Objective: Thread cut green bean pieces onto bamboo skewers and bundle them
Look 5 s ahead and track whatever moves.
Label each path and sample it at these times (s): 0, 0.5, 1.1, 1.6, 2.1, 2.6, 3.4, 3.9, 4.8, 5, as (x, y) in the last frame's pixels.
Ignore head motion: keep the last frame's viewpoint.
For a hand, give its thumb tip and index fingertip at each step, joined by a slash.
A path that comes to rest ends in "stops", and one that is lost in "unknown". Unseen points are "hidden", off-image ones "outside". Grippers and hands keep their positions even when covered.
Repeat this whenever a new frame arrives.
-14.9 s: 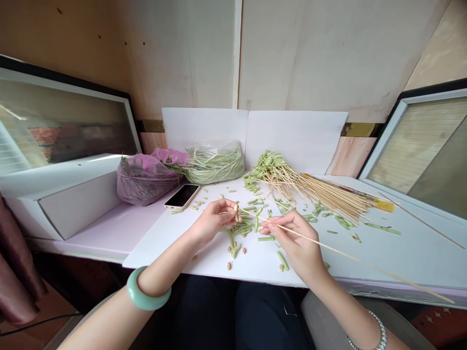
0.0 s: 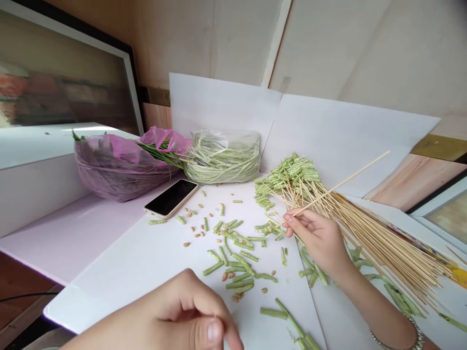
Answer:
bamboo skewer with green bean pieces: (330, 192) (366, 207) (334, 228) (319, 237) (315, 239) (314, 242) (313, 241) (310, 242) (306, 242) (304, 244)
cut green bean piece: (255, 239) (255, 234) (255, 229) (254, 222) (256, 226) (254, 226) (254, 226) (254, 229) (254, 232) (254, 233)
left hand: (240, 320)/outside (267, 238)/(255, 242) (255, 233)/(258, 233) (262, 219)/(259, 222) (263, 230)/(259, 226) (263, 230)/(257, 226) (260, 230)/(259, 226) (258, 231)/(258, 229) (258, 236)/(257, 234) (257, 236)/(256, 234)
right hand: (287, 214)/(286, 220) (307, 220)/(304, 223) (308, 226)/(303, 234) (310, 230)/(306, 240) (302, 232)/(300, 244) (302, 236)/(301, 246) (301, 234)/(304, 246) (298, 239)/(296, 249) (293, 237)/(296, 251) (292, 240)/(292, 250)

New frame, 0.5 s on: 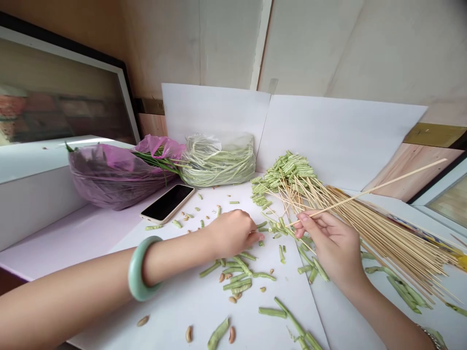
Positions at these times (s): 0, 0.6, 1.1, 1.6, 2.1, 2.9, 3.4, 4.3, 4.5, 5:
bamboo skewer with green bean pieces: (354, 197) (325, 221) (311, 231) (307, 233) (307, 237) (306, 236) (303, 237) (298, 237) stops
cut green bean piece: (250, 234) (250, 229) (247, 221) (250, 225) (248, 225) (248, 225) (248, 228) stops
left hand: (262, 236)/(252, 242) (250, 233)/(253, 233) (254, 217)/(253, 221) (256, 228)/(253, 225) (256, 228)/(251, 226) (254, 228)/(253, 225) (252, 231)/(252, 228) (252, 235)/(251, 233) stops
right hand: (299, 216)/(298, 219) (300, 221)/(296, 229) (302, 225)/(299, 235) (294, 227)/(294, 240) (295, 231)/(295, 242) (294, 230)/(298, 242) (291, 236)/(290, 245) (286, 234)/(289, 247) stops

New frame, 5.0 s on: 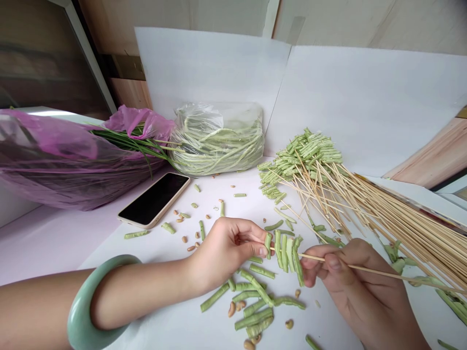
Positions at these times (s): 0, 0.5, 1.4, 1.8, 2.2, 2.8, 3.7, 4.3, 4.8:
bamboo skewer with green bean pieces: (350, 266) (352, 270) (366, 242) (367, 244) (368, 249) (366, 250) (359, 269) (355, 267) (344, 261)
cut green bean piece: (268, 245) (268, 248) (292, 230) (288, 233) (284, 237) (285, 236) (276, 240) (276, 239) (271, 237)
cut green bean piece: hidden hidden hidden hidden hidden (255, 218) (264, 233) stops
left hand: (272, 251)/(272, 251) (282, 259)/(273, 248) (261, 214)/(252, 236) (239, 222)/(256, 202) (250, 228)/(253, 215) (245, 218)/(264, 219) (275, 236)/(270, 225) (275, 240)/(271, 227) (275, 241)/(269, 228)
right hand: (330, 260)/(331, 277) (329, 261)/(332, 278) (350, 235)/(353, 245) (342, 240)/(346, 250) (335, 242)/(335, 251) (338, 246)/(338, 252) (339, 262)/(338, 271) (336, 260)/(333, 270) (326, 251)/(330, 267)

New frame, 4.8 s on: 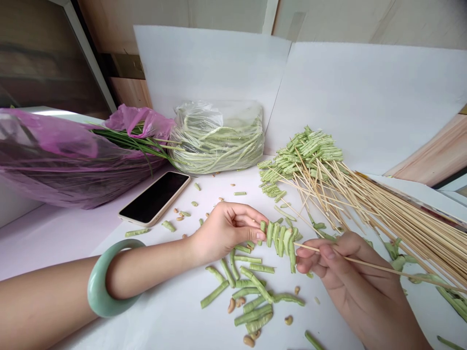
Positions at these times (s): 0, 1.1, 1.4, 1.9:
bamboo skewer with green bean pieces: (343, 258) (332, 243) stops
cut green bean piece: (270, 234) (275, 224) (274, 225) (277, 222)
cut green bean piece: (262, 232) (268, 224) (267, 224) (270, 221)
left hand: (274, 238)/(268, 225) (269, 213)/(263, 217) (272, 224)/(264, 223) (262, 214)/(261, 214)
right hand: (325, 248)/(328, 263) (325, 237)/(332, 254) (323, 237)/(331, 253) (326, 235)/(332, 249)

